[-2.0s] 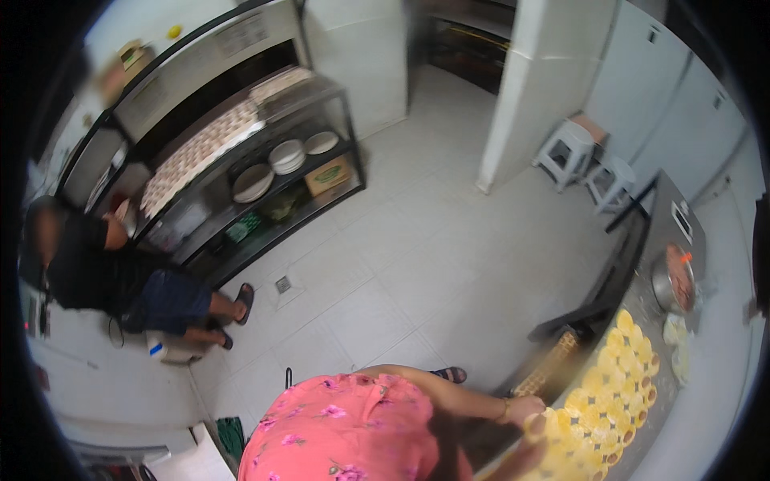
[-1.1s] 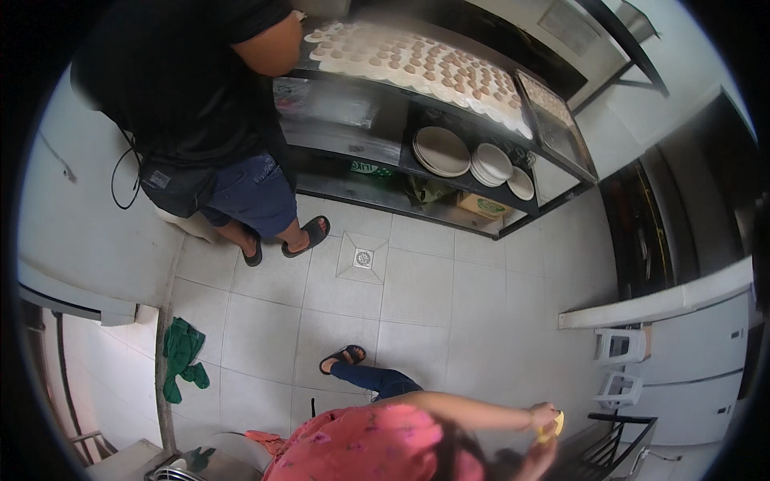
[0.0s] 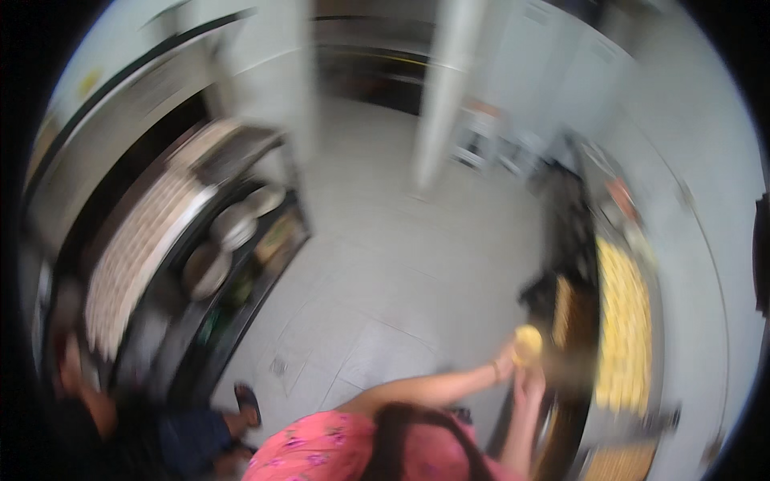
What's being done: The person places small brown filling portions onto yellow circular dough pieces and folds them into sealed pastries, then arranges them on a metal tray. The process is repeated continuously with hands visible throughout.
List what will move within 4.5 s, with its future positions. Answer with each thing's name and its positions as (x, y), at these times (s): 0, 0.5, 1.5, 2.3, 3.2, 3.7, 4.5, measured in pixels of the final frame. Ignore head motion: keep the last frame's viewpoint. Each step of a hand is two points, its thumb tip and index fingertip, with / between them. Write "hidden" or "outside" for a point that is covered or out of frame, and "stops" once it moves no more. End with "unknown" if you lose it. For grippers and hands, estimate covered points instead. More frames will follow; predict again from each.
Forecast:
yellow dough wrapper with filling: (527, 344) (604, 413) (585, 435) (592, 433) (594, 429) (591, 430) (589, 432)
left hand: (521, 337)/(531, 337) (605, 399)/(604, 404) (589, 429)/(589, 433) (595, 424)/(598, 425) (597, 424)/(599, 423) (589, 423)/(595, 428) (586, 427)/(591, 430)
right hand: (535, 359)/(531, 351) (606, 427)/(605, 423) (580, 439)/(585, 441) (584, 438)/(591, 442) stops

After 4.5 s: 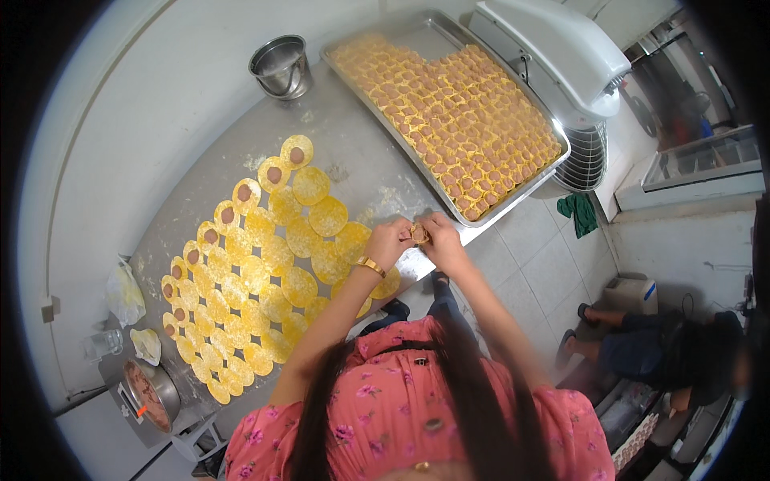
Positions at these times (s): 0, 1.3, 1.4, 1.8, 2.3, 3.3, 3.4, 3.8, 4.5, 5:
yellow dough wrapper with filling: (419, 233) (420, 232) (420, 231) (419, 230) (418, 229) (420, 141) (427, 81) (399, 48) (396, 51) hidden
left hand: (416, 244)/(409, 230) (415, 242)/(410, 230) (412, 241)/(408, 229) (415, 238)/(413, 226) (412, 235)/(408, 224) (361, 224)/(355, 210) (338, 235)/(331, 223) (339, 301)/(330, 293) (353, 279)/(344, 270) (222, 291)/(223, 293)
right hand: (429, 235)/(420, 217) (428, 235)/(420, 217) (429, 236)/(421, 216) (427, 237)/(421, 221) (423, 231)/(419, 219) (427, 155)/(418, 135) (429, 92)/(426, 77) (401, 50)/(396, 42) (400, 53)/(390, 51) (428, 30)/(421, 23)

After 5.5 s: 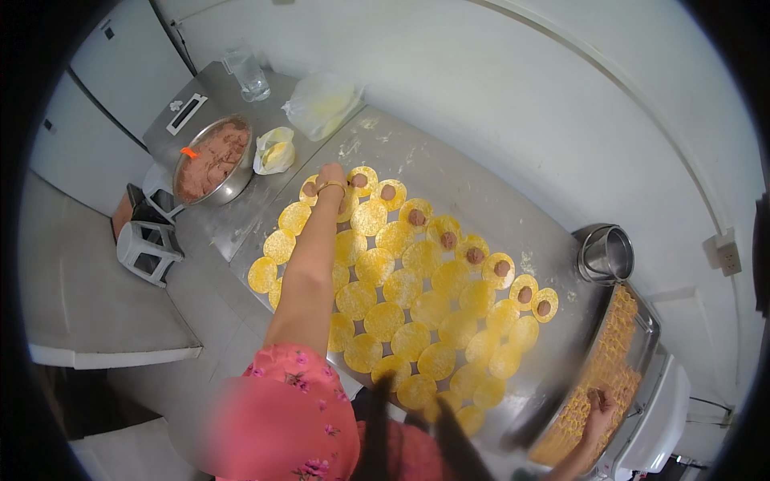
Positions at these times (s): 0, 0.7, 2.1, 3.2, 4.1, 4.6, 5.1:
yellow dough wrapper with filling: (394, 199) (445, 231) (493, 424) stops
left hand: (340, 175)/(337, 173) (432, 219)/(441, 212) (490, 428)/(494, 422) (480, 427)/(490, 421) (478, 426)/(486, 418) (480, 426)/(490, 421) (485, 427)/(494, 422)
right hand: (593, 393)/(595, 386) (508, 372)/(516, 355) (492, 434)/(500, 429) stops

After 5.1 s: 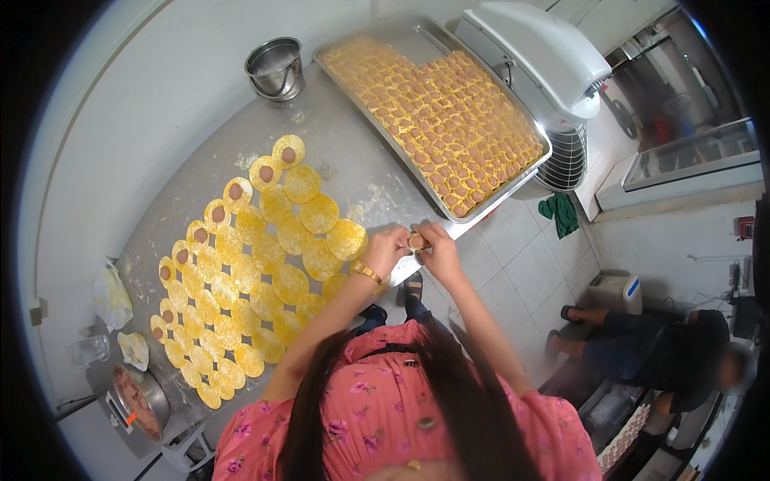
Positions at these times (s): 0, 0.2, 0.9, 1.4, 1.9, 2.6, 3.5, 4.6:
yellow dough wrapper with filling: (416, 242) (411, 241) (389, 40) (374, 52) (375, 51) hidden hidden hidden
yellow dough wrapper with filling: (166, 272) (166, 272) (166, 272) (166, 272) (166, 272) (166, 272) (162, 275) (409, 235)
left hand: (410, 249)/(406, 237) (405, 248)/(400, 236) (307, 308)/(300, 303) (329, 299)/(320, 291) (327, 296)/(319, 289) (167, 295)/(165, 294) (158, 277)/(162, 272) (399, 242)/(398, 231)
right hand: (423, 246)/(416, 228) (419, 251)/(410, 228) (392, 43)/(386, 34) (381, 52)/(369, 50) (383, 50)/(369, 50) (434, 38)/(428, 30) (393, 177)/(379, 170) (419, 242)/(417, 231)

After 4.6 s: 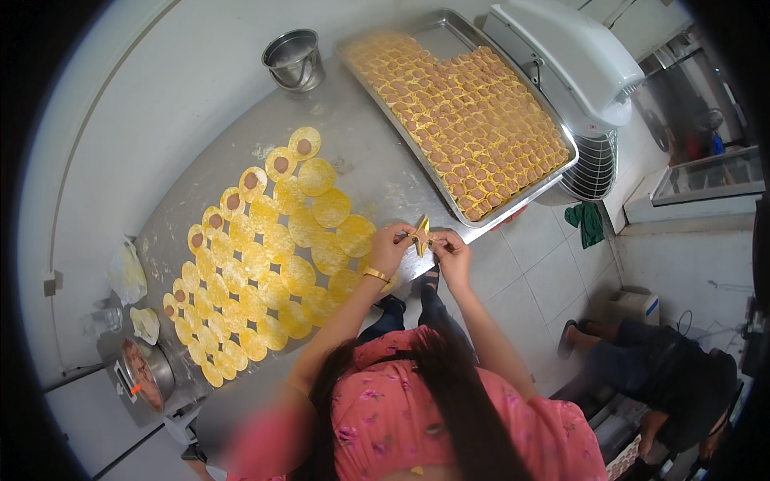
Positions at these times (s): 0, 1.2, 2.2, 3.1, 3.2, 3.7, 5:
yellow dough wrapper with filling: (422, 236) (424, 241) (424, 243) (426, 245) (424, 244) (426, 238) (437, 200)
left hand: (412, 241)/(412, 230) (418, 250)/(414, 240) (422, 254)/(415, 237) (419, 252)/(419, 238) (419, 251)/(420, 238) (419, 242)/(419, 229) (200, 246)/(201, 249)
right hand: (433, 243)/(432, 232) (434, 247)/(429, 230) (434, 249)/(428, 234) (433, 251)/(428, 234) (433, 250)/(428, 233) (431, 244)/(429, 226) (438, 205)/(436, 187)

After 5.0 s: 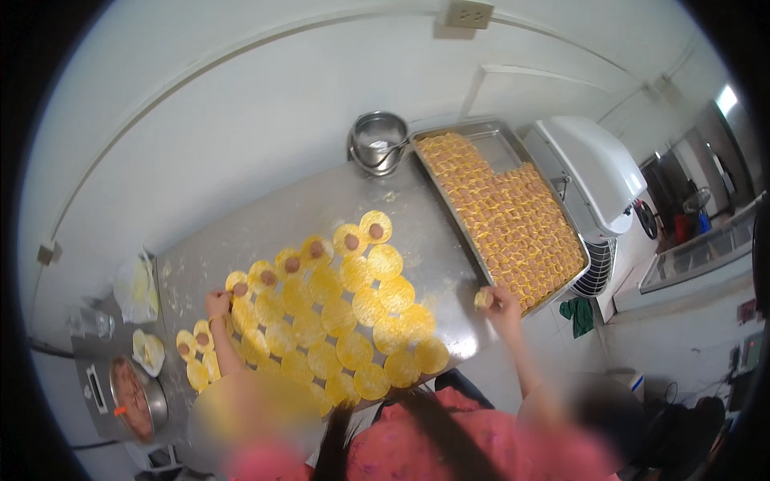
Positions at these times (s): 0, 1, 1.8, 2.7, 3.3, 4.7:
yellow dough wrapper with filling: (484, 299) (458, 139) (459, 143) (452, 144) hidden hidden
yellow dough wrapper with filling: (238, 287) (410, 271) hidden (429, 253) (429, 253) (429, 268)
left hand: (225, 293)/(224, 296) (379, 283)/(376, 279) (452, 147)/(449, 145) (425, 191)/(423, 188) (399, 263)/(396, 257) (415, 273)/(418, 258)
right hand: (483, 304)/(485, 289) (458, 140)/(461, 138) (462, 143)/(463, 139) (460, 147)/(450, 139) (464, 200)/(452, 193) (438, 277)/(435, 264)

